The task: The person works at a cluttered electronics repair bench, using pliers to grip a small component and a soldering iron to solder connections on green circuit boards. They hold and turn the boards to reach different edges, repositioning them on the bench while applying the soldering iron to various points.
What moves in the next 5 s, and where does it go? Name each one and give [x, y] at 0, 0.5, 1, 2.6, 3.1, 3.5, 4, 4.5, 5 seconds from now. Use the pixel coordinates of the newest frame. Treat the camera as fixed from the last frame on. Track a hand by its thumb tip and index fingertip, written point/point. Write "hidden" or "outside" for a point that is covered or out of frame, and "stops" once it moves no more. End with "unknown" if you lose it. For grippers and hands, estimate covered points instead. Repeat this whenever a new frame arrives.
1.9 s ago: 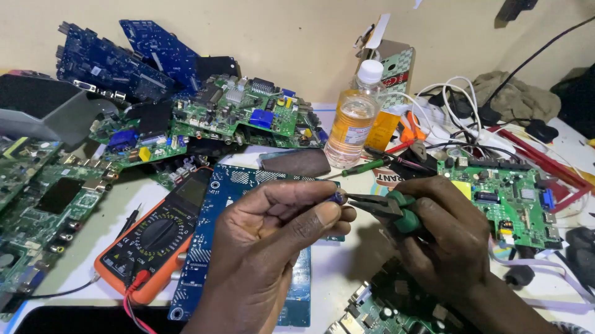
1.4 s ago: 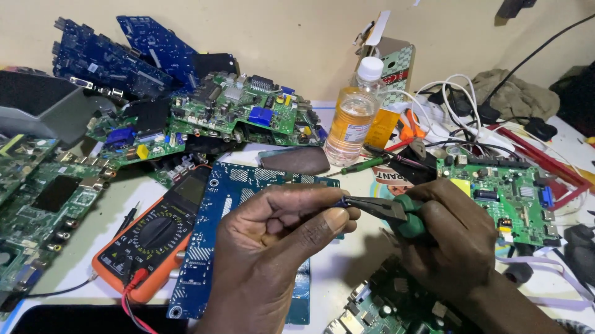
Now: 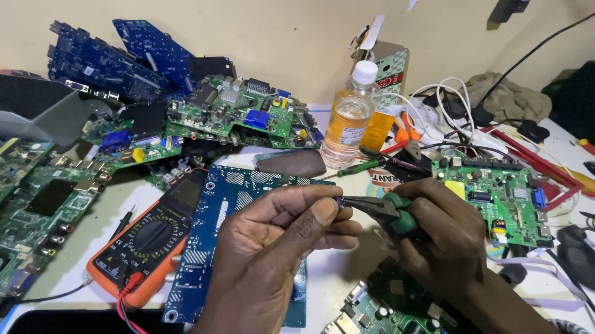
large blue circuit board: [237, 244] [237, 244] [237, 244] [237, 244] [244, 243] [270, 277] [119, 215] [114, 227] [114, 227]
soldering iron: hidden hidden hidden hidden outside outside outside [555, 234] [403, 248]
brown sandpaper block: [291, 163] [291, 163] [291, 163] [291, 163] [291, 163] [291, 163] [291, 163] [291, 163] [298, 194]
left hand: [328, 204]/[340, 192] [326, 206]/[342, 197] [332, 210]/[345, 197] [234, 174]/[233, 170] [216, 180]/[216, 180] [235, 188]/[238, 189] [69, 137]/[107, 143] [163, 135]/[177, 138] [279, 231]/[290, 226]
right hand: [387, 217]/[410, 226] [387, 223]/[413, 225] [396, 217]/[414, 228] outside outside outside outside unknown

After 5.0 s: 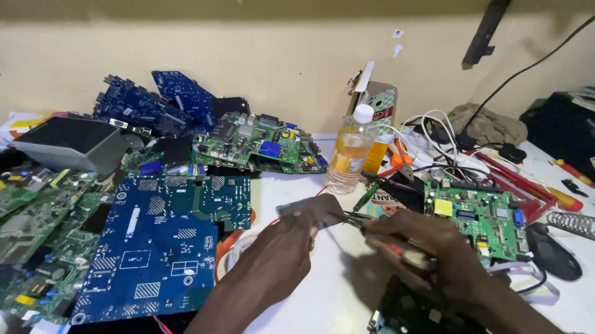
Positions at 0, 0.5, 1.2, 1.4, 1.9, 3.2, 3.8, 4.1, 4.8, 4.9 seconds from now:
small blue capacitor: hidden hidden hidden [317, 214] [329, 211] hidden [332, 216] stops
soldering iron: [402, 250] [370, 240] [418, 216] [431, 218] [424, 222] [441, 204] [429, 223] [425, 224] stops
left hand: [299, 243]/[307, 239] [306, 241]/[310, 221] [301, 206]/[306, 224] [313, 205]/[321, 209] [326, 217]/[324, 207] [328, 246]/[332, 259] [335, 223]/[331, 208] [335, 226]/[330, 210] [335, 227]/[329, 213] [335, 228]/[329, 216]
right hand: [374, 250]/[366, 228] [356, 233]/[351, 224] [419, 214]/[406, 209] [436, 217]/[424, 208] [436, 229]/[425, 215] [453, 205]/[446, 196] [439, 225]/[431, 218] [436, 227]/[429, 218] [431, 229]/[424, 219] [429, 229]/[423, 218]

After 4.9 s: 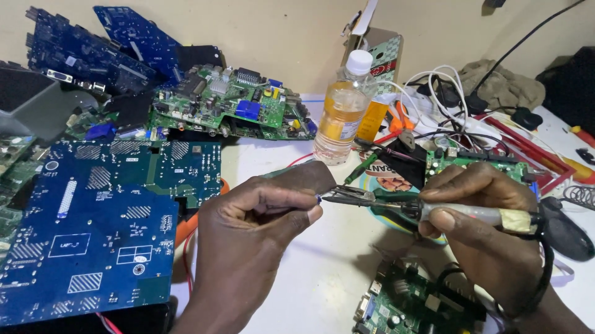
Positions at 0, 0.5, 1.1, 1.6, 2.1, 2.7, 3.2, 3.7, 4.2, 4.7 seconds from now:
small blue capacitor: [318, 199] [340, 218] [369, 242] [402, 259] [371, 232] [373, 234] [373, 233] [371, 231] [393, 251] [418, 246]
soldering iron: [432, 212] [489, 184] [586, 219] [468, 234] [549, 301] [511, 312] [522, 286] [503, 261] [447, 233] [488, 242]
green circuit board with yellow transformer: [414, 304] [414, 304] [414, 304] [414, 304] [414, 304] [414, 304] [414, 304] [414, 304] [414, 304] outside
left hand: [320, 212]/[313, 197] [318, 232]/[331, 230] [372, 252]/[380, 225] [396, 268]/[395, 254] [370, 244]/[365, 228] [370, 245]/[366, 229] [369, 243]/[369, 231] [367, 238]/[378, 217] [384, 251]/[382, 237] [382, 279]/[360, 251]
right hand: [442, 216]/[434, 202] [499, 188]/[498, 176] outside/[560, 230] [428, 282]/[448, 236] [554, 294]/[521, 276] [506, 288]/[529, 329] [523, 269]/[498, 306] [532, 287]/[497, 241] [405, 263]/[424, 217] [432, 254]/[457, 218]

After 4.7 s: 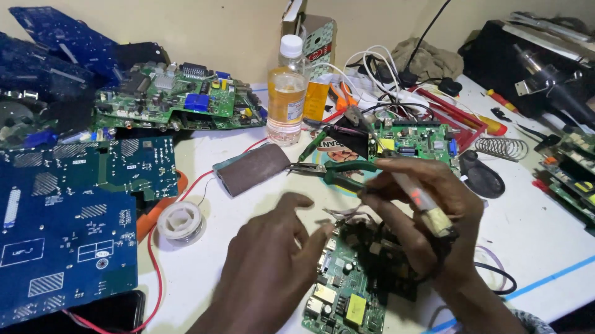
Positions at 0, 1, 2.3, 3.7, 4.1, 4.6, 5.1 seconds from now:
small blue capacitor: [355, 195] [392, 182] [345, 153] [344, 147] [347, 146] [332, 157] [330, 159]
soldering iron: [405, 181] [441, 178] [376, 133] [373, 131] [377, 129] [358, 139] [355, 139]
green circuit board with yellow transformer: [355, 274] [273, 206] [274, 202] [283, 196] [285, 198] [252, 168] [258, 170]
left hand: [334, 230]/[316, 213] [239, 178]/[246, 161] [238, 181]/[244, 169] [255, 183]/[267, 177] [255, 185]/[265, 176] [220, 174]/[215, 162] [232, 181]/[216, 178]
right hand: [367, 200]/[381, 167] [405, 194]/[420, 158] [345, 159]/[360, 119] [342, 151]/[357, 117] [345, 150]/[363, 117] [335, 166]/[343, 130] [335, 169]/[340, 134]

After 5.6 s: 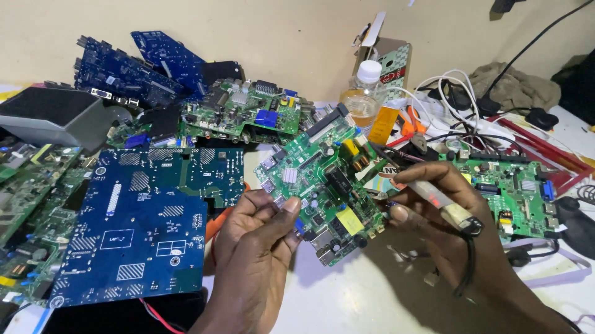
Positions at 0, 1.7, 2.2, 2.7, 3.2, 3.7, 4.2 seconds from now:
small blue capacitor: [390, 204] hidden hidden hidden hidden hidden [420, 187]
soldering iron: [420, 186] hidden outside [451, 193] [453, 186] [459, 185] [469, 177]
green circuit board with yellow transformer and blue VGA port: [500, 190] [522, 163] [518, 161] [376, 260] [349, 217] [353, 211] [357, 208]
right hand: [395, 215]/[404, 182] [589, 145]/outside [576, 144]/outside [413, 213]/[436, 186] [409, 196]/[435, 172] [414, 195]/[439, 169] [423, 192]/[452, 160]

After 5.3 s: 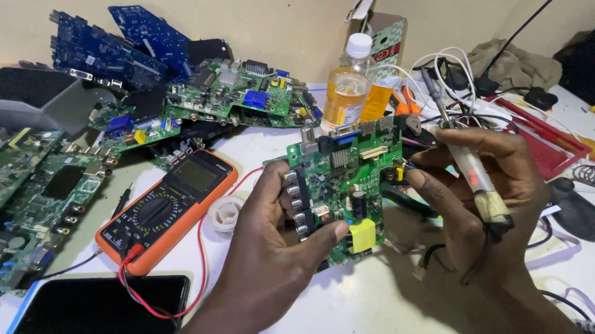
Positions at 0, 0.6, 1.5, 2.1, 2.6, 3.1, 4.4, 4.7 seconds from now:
soldering iron: [463, 156] [465, 161] [390, 203] [439, 160] [446, 165] [445, 166] [437, 169] [405, 201]
green circuit board with yellow transformer and blue VGA port: [344, 190] [339, 202] [319, 177] [344, 198] [346, 185] [350, 185] [339, 193] [311, 191]
left hand: [349, 221]/[327, 175] [348, 229]/[326, 169] [302, 213]/[294, 149] [312, 210]/[295, 156] [322, 218]/[308, 181] [306, 206]/[313, 168] [284, 195]/[293, 171] [254, 187]/[264, 155]
right hand: [413, 171]/[447, 136] [416, 175]/[453, 140] [379, 223]/[368, 192] [407, 186]/[431, 145] [409, 187]/[444, 149] [415, 182]/[438, 147] [416, 178]/[426, 150] [385, 214]/[391, 202]

